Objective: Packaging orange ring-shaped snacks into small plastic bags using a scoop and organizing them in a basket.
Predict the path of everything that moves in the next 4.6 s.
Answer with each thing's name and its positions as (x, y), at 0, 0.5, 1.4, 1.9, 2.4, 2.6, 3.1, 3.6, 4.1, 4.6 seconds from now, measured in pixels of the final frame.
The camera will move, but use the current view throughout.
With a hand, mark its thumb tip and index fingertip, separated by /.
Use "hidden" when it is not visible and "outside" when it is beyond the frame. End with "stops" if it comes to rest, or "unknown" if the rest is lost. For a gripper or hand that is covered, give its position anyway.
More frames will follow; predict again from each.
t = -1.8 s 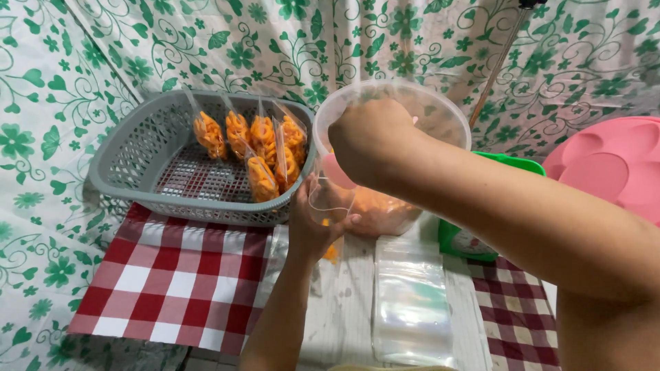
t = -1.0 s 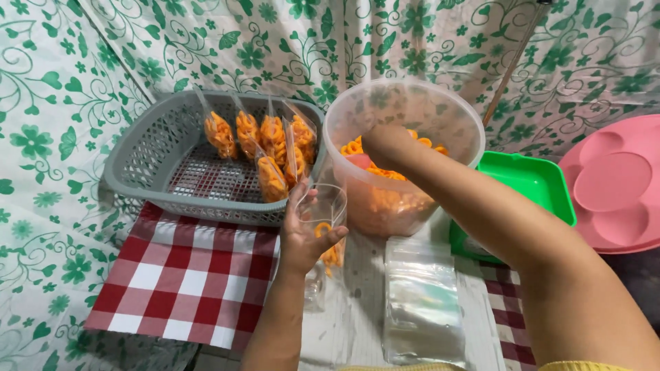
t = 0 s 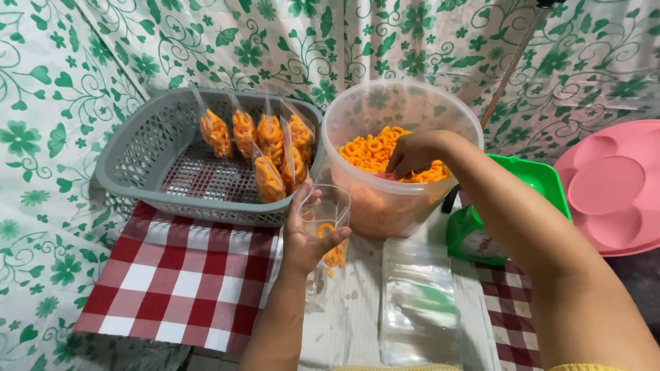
pink plastic scoop: (385, 176) (383, 174) (400, 122) (383, 118) (352, 133) (339, 114) (371, 146) (373, 166) (374, 171) (385, 174)
clear zip bag of orange snack rings: (329, 231) (330, 222) (334, 200) (332, 203) (335, 208) (334, 213) (325, 225) (317, 228) (316, 222) (315, 216)
left hand: (348, 234)/(306, 183) (364, 233)/(312, 179) (367, 201)/(316, 148) (366, 190)/(317, 146) (364, 193)/(313, 148) (365, 197)/(315, 149) (328, 209)/(303, 164) (322, 218)/(297, 169) (331, 216)/(297, 166) (337, 215)/(295, 163)
right hand: (397, 174)/(390, 171) (405, 173)/(398, 174) (432, 122)/(429, 128) (405, 111)/(423, 123) (398, 116)/(392, 130) (386, 129)/(383, 127) (395, 137)/(398, 132) (386, 161)/(379, 159) (386, 171)/(385, 173) (399, 173)/(399, 175)

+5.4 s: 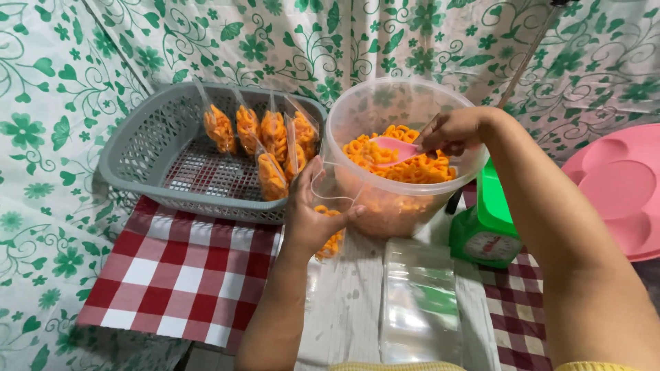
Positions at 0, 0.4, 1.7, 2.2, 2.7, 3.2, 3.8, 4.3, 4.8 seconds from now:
pink plastic scoop: (394, 150) (408, 114) (392, 160) (398, 173) (400, 178) (401, 176) (408, 149) (414, 115) (373, 132)
clear zip bag of orange snack rings: (330, 216) (336, 217) (346, 227) (344, 228) (340, 230) (341, 229) (342, 224) (347, 224) (339, 221)
left hand: (364, 214)/(316, 158) (368, 207)/(320, 158) (361, 224)/(323, 171) (358, 226)/(321, 171) (356, 226)/(318, 173) (358, 228)/(319, 172) (373, 226)/(326, 167) (378, 212)/(331, 162) (376, 197)/(326, 151)
right hand: (421, 153)/(415, 153) (441, 112)/(437, 118) (413, 156)/(410, 150) (416, 158)/(414, 153) (404, 174)/(405, 174) (417, 175)/(413, 180) (425, 154)/(422, 157) (435, 115)/(439, 123) (390, 125)/(409, 128)

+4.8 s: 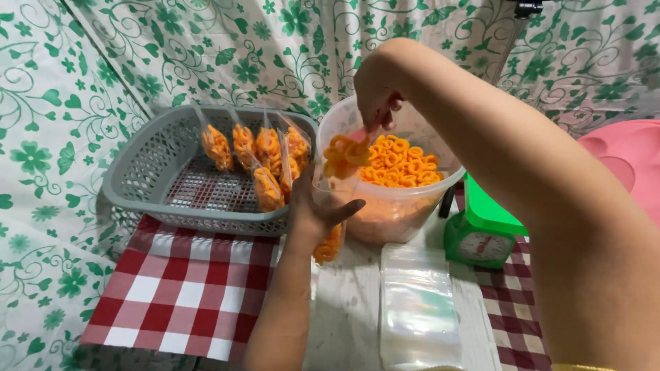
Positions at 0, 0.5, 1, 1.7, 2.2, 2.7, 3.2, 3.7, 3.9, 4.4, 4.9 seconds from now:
pink plastic scoop: (357, 139) (367, 76) (359, 89) (395, 144) (393, 128) (394, 137) (396, 141) (388, 149) (386, 154) (368, 173) (379, 158)
clear zip bag of orange snack rings: (330, 225) (333, 219) (334, 220) (335, 242) (321, 260) (319, 236) (321, 236) (319, 242) (319, 241) (319, 240) (322, 228)
left hand: (363, 200)/(316, 160) (357, 200)/(313, 159) (363, 202)/(312, 162) (321, 231)/(315, 182) (313, 266)/(308, 210) (333, 248)/(300, 189) (338, 249)/(302, 189) (335, 253)/(299, 192) (333, 254)/(299, 192) (336, 253)/(300, 191) (353, 237)/(309, 181)
right hand: (372, 132)/(390, 134) (334, 123)/(340, 111) (350, 135)/(336, 123) (416, 129)/(420, 129) (417, 131)/(412, 129) (415, 129)/(413, 131) (407, 137)/(410, 128) (408, 139)/(403, 135) (399, 147)/(398, 144) (379, 168)/(374, 167) (400, 155)/(400, 157)

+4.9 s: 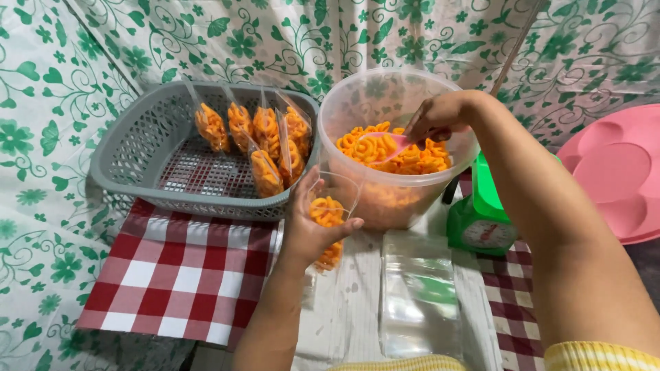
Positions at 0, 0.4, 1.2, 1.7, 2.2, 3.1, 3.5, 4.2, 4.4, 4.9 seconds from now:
pink plastic scoop: (387, 145) (400, 116) (367, 109) (391, 151) (399, 167) (398, 125) (356, 147) (552, 170) (657, 256) outside
clear zip bag of orange snack rings: (327, 221) (332, 218) (337, 221) (334, 230) (336, 229) (343, 219) (344, 217) (398, 240) (501, 207) (577, 178)
left hand: (360, 231)/(313, 170) (363, 217)/(315, 166) (358, 217)/(323, 169) (347, 228)/(314, 173) (350, 228)/(316, 172) (373, 214)/(328, 166) (370, 214)/(336, 172) (384, 221)/(395, 164) (531, 201)/(531, 155) (633, 199)/(644, 132)
right hand: (408, 143)/(408, 144) (425, 106)/(434, 115) (404, 76)/(402, 81) (409, 141)/(410, 134) (416, 161)/(423, 164) (428, 113)/(433, 121) (401, 128)/(406, 141) (576, 205)/(579, 188) (654, 282)/(652, 270) outside

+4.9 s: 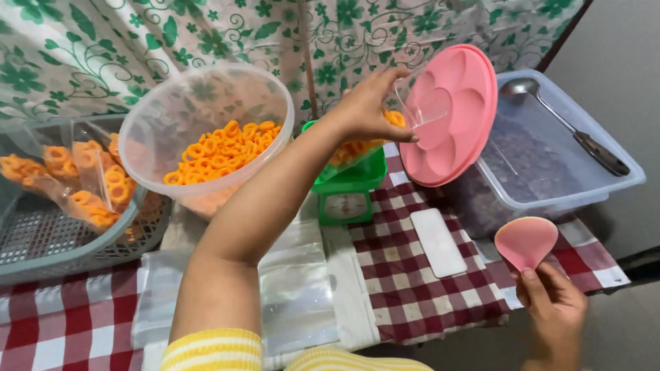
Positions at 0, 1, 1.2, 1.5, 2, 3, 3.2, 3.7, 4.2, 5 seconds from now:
pink plastic scoop: (527, 244) (465, 206) (452, 207) (453, 213) (215, 135) (210, 165) stops
clear zip bag of orange snack rings: (379, 132) (377, 138) (377, 138) (377, 138) (377, 138) (377, 138) (377, 138) (377, 139) (361, 81) (268, 277)
left hand: (414, 141)/(412, 76) (241, 236)/(241, 219) (227, 264)/(227, 255) (219, 269)/(218, 259) (232, 275)/(234, 262) (206, 289)/(207, 277) (211, 283)/(212, 272) (214, 280)/(216, 268) (210, 284)/(212, 271) (266, 281)/(260, 242)
right hand: (526, 268)/(525, 261) (449, 243)/(461, 224) (437, 244)/(441, 229) (434, 245)/(439, 231) (256, 125)/(254, 130) (332, 125)/(350, 86) (474, 126)/(511, 101) (437, 131)/(440, 136) (431, 56)/(442, 70) (281, 262)/(288, 218)

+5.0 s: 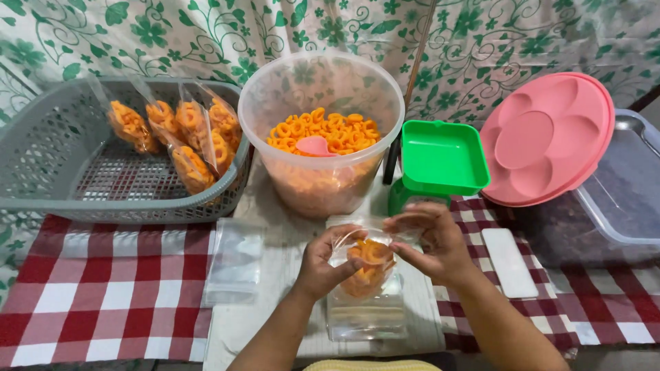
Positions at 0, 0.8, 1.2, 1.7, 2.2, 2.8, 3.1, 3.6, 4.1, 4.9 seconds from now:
clear zip bag of orange snack rings: (366, 261) (371, 274) (370, 275) (375, 270) (378, 276) (377, 275) (379, 277) stops
left hand: (364, 264)/(356, 227) (368, 264)/(372, 258) (364, 265)/(366, 261) (314, 240)/(313, 237) (377, 259)/(375, 256) (377, 261)/(372, 260) (377, 262)/(373, 260) (377, 261)/(371, 261) (377, 261)/(372, 262) (382, 264)/(382, 263)
right hand: (392, 247)/(407, 207) (386, 267)/(374, 222) (386, 264)/(373, 245) (402, 255)/(394, 245) (396, 260)/(392, 254) (387, 262)/(392, 262) stops

